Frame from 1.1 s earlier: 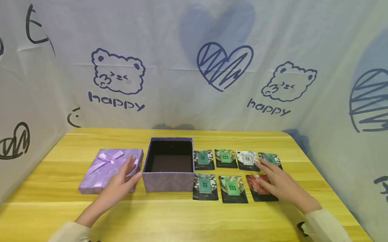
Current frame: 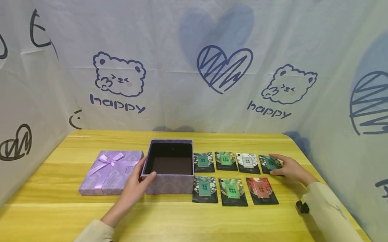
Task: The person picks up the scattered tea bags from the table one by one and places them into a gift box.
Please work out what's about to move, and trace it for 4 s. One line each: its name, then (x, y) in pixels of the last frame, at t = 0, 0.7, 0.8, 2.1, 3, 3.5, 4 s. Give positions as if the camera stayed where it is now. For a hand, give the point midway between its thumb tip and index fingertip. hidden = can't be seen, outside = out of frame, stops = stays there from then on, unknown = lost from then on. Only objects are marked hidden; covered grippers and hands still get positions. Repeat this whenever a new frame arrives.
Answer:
teal and black tea bag: (271, 163) (271, 163) (271, 164) (264, 160) (246, 159) (234, 158) (222, 154)
right hand: (264, 162) (265, 163) (265, 163) (257, 157) (239, 156) (227, 155) (215, 152)

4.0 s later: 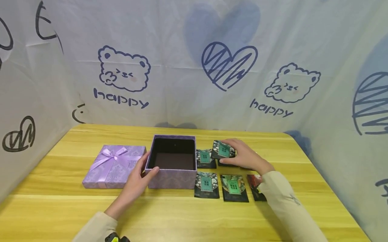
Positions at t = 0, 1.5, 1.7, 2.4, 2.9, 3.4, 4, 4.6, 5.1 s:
teal and black tea bag: (224, 151) (177, 144) (172, 145) (167, 152) (167, 155) (167, 163) stops
right hand: (217, 149) (173, 143) (169, 144) (163, 150) (163, 151) (164, 150) (168, 151) (185, 157) (206, 160)

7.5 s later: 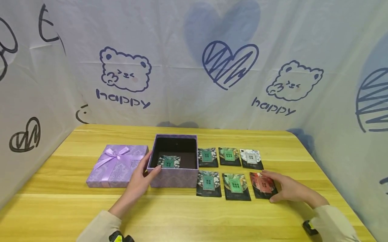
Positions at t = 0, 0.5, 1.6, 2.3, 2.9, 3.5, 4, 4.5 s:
red and black tea bag: (264, 185) (264, 185) (262, 177) (255, 170) (245, 164) (232, 158) (222, 150) (212, 143)
right hand: (259, 183) (259, 183) (258, 177) (252, 169) (243, 164) (230, 158) (221, 150) (213, 142)

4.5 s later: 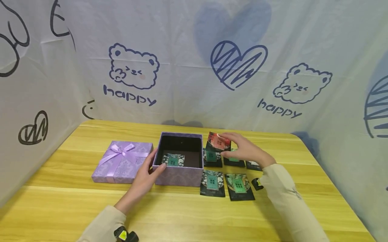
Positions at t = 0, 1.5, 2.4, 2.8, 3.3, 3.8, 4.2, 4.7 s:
red and black tea bag: (218, 143) (185, 147) (177, 154) (178, 162) stops
right hand: (218, 142) (185, 147) (177, 152) (177, 154) (182, 148) (206, 136) (226, 139) (239, 149)

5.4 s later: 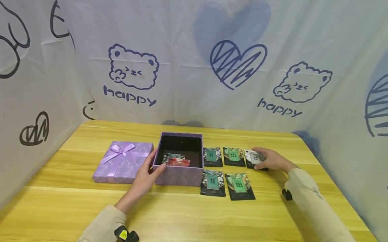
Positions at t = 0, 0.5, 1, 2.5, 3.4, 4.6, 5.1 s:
white and black tea bag: (256, 159) (256, 159) (257, 159) (241, 157) (230, 155) (211, 143) (201, 145)
right hand: (248, 156) (250, 159) (250, 158) (235, 156) (225, 154) (207, 143) (198, 144)

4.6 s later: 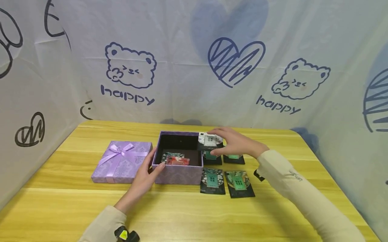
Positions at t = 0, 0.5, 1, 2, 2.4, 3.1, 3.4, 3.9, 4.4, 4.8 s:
white and black tea bag: (210, 142) (201, 144) (188, 141) (179, 145) (176, 146) (177, 157) stops
right hand: (207, 141) (197, 143) (186, 140) unknown

